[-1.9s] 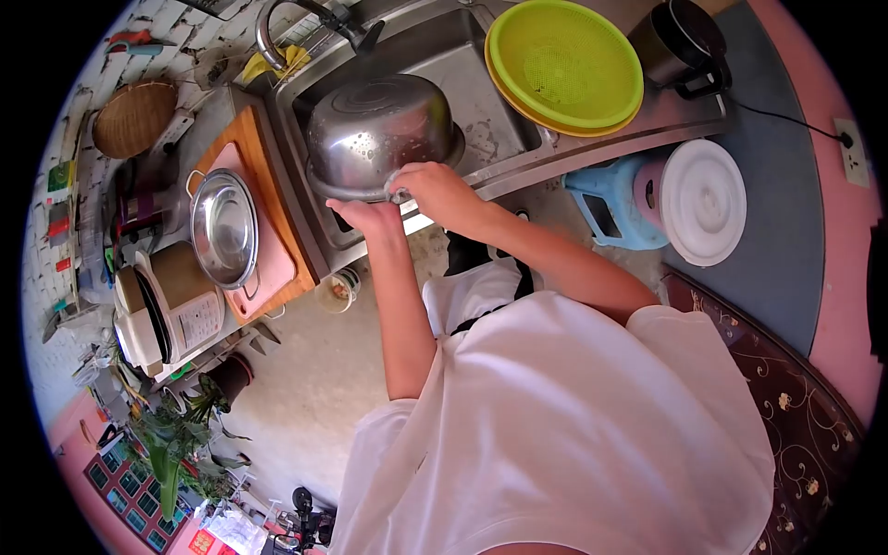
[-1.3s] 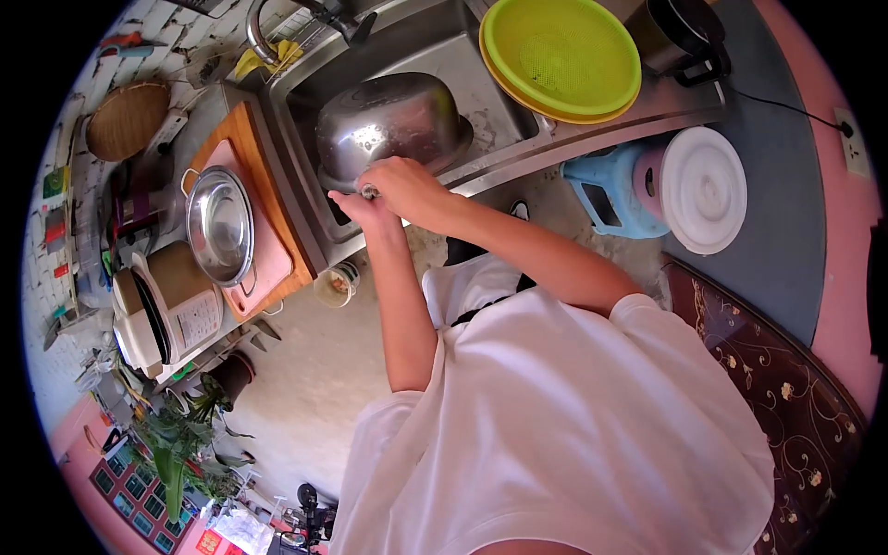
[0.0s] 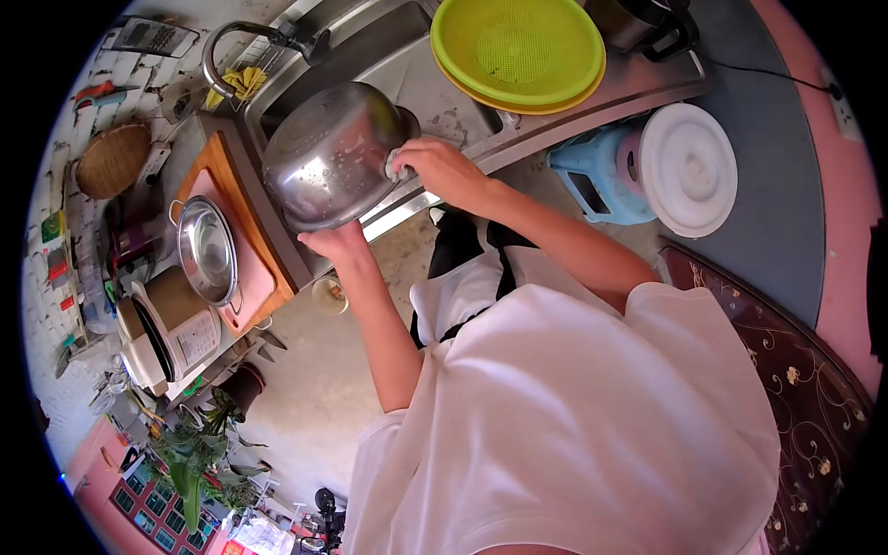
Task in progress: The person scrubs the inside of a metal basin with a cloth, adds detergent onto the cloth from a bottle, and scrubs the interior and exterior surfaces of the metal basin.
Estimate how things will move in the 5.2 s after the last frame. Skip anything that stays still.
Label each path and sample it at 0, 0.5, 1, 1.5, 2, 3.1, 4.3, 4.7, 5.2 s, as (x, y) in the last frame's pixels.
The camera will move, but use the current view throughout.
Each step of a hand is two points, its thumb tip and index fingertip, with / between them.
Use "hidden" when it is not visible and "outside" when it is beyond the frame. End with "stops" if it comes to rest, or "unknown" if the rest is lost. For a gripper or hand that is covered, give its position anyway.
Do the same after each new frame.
large stainless steel basin: (336, 154) (306, 137) (307, 137) (331, 145) (325, 136) (312, 141) (318, 138) (323, 134) (309, 143)
grey dishcloth: (397, 165) (340, 119) (280, 157) (311, 116) (386, 80) (335, 141) (328, 147) (396, 107) (355, 140)
left hand: (295, 231)/(301, 181) (279, 214)/(285, 176) (282, 209)/(288, 170) (292, 206)/(303, 170) (296, 204)/(304, 172) (283, 171)/(301, 146) (283, 177)/(300, 155) (270, 179)/(281, 164) (279, 177)/(291, 156)
right hand: (424, 171)/(401, 170) (359, 117)/(337, 107) (293, 154)/(276, 143) (312, 116)/(315, 105) (381, 76)/(390, 70) (353, 142)/(334, 142) (343, 143)/(327, 136) (393, 99)/(394, 93) (370, 135)/(372, 120)

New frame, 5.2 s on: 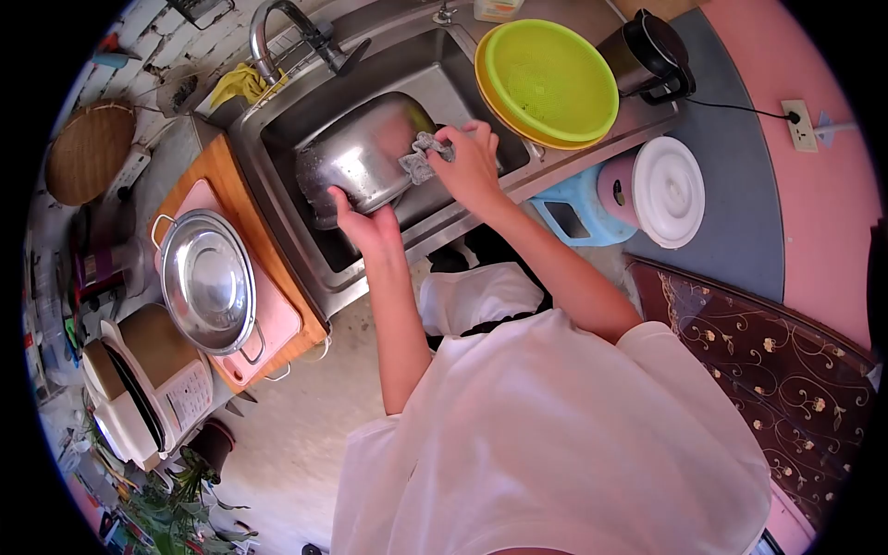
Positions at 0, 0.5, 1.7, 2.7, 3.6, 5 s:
large stainless steel basin: (366, 154) (348, 159) (368, 263) outside outside outside
grey dishcloth: (422, 157) (365, 209) (384, 352) outside outside outside
left hand: (327, 189)/(337, 168) (317, 193)/(342, 169) (322, 345)/(328, 298) outside outside outside
right hand: (440, 154)/(443, 138) (385, 212)/(368, 208) (409, 332)/(380, 344) outside outside outside

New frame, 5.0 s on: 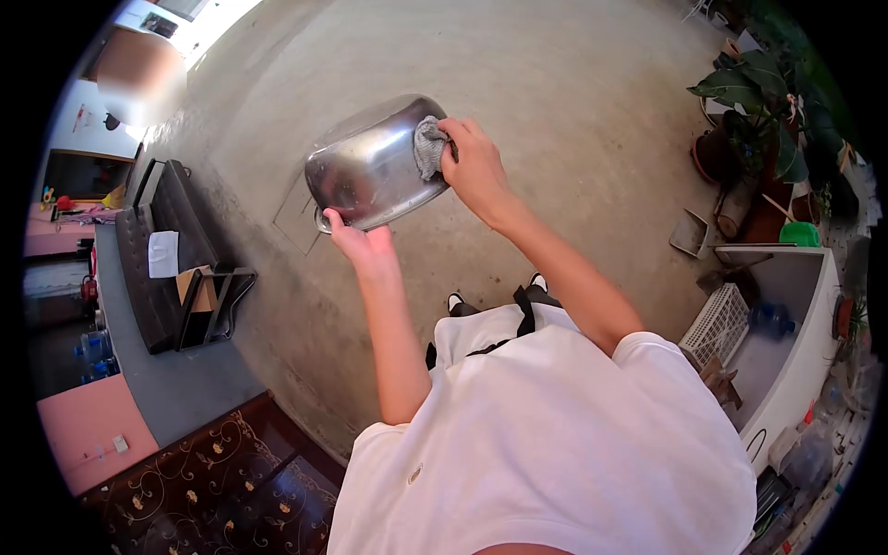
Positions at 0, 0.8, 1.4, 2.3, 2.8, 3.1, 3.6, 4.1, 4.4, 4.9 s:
large stainless steel basin: (379, 164) (373, 175) (292, 209) (293, 192) (296, 191) (306, 181) (300, 191) (269, 232) (241, 276) (199, 354)
grey dishcloth: (429, 146) (385, 131) (285, 171) (247, 192) (299, 146) (295, 141) (282, 161) (252, 208) (225, 251) (189, 337)
left hand: (324, 208)/(336, 180) (323, 222)/(333, 194) (258, 252)/(269, 222) (257, 247)/(263, 219) (272, 239)/(276, 214) (281, 231)/(286, 207) (282, 233)/(285, 212) (254, 276)/(255, 250) (233, 323)/(233, 301) (206, 372)/(209, 366)
right hand: (441, 147)/(433, 132) (407, 125)/(392, 111) (303, 171)/(284, 161) (281, 184)/(246, 188) (323, 140)/(291, 148) (318, 130)/(283, 144) (311, 142)/(279, 153) (279, 194)/(245, 205) (243, 238)/(218, 247) (192, 331)/(177, 327)

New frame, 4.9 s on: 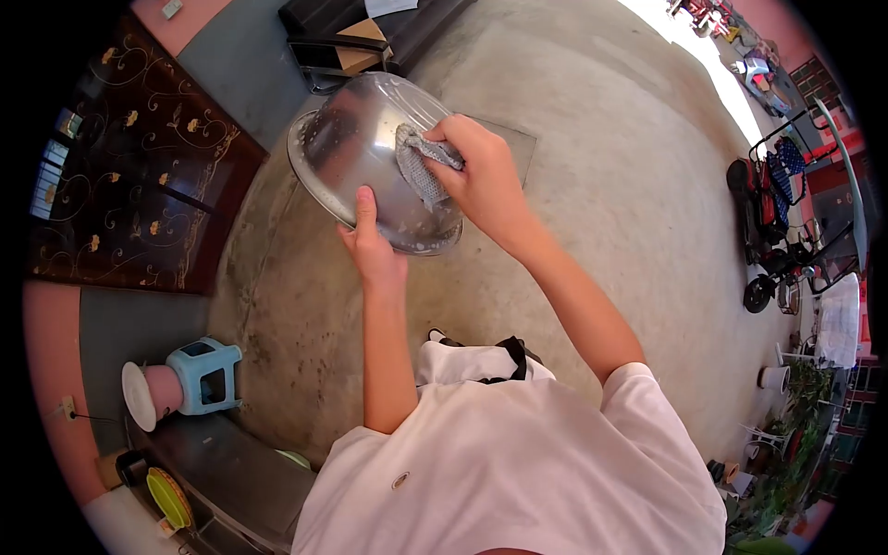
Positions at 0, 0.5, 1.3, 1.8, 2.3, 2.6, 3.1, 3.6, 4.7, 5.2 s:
large stainless steel basin: (377, 162) (371, 151) (386, 162) (264, 325) (244, 428) (249, 456) (260, 489) (275, 481) (344, 523) (375, 537)
grey dishcloth: (423, 162) (419, 159) (462, 123) (313, 247) (261, 389) (267, 444) (287, 489) (298, 510) (362, 503) (397, 527)
left hand: (363, 189)/(357, 175) (345, 174)/(335, 166) (345, 221)/(338, 203) (277, 344)/(269, 329) (260, 447)/(252, 424) (263, 477)/(253, 449) (284, 518)/(265, 490) (301, 533)/(276, 503) outside/(351, 547) outside
right hand: (432, 166)/(436, 140) (426, 167)/(426, 143) (456, 123)/(441, 124) (312, 244)/(299, 230) (263, 388)/(250, 388) (278, 445)/(266, 449) (291, 483)/(283, 493) (297, 506)/(294, 514) (357, 493)/(361, 508) (390, 519)/(396, 530)

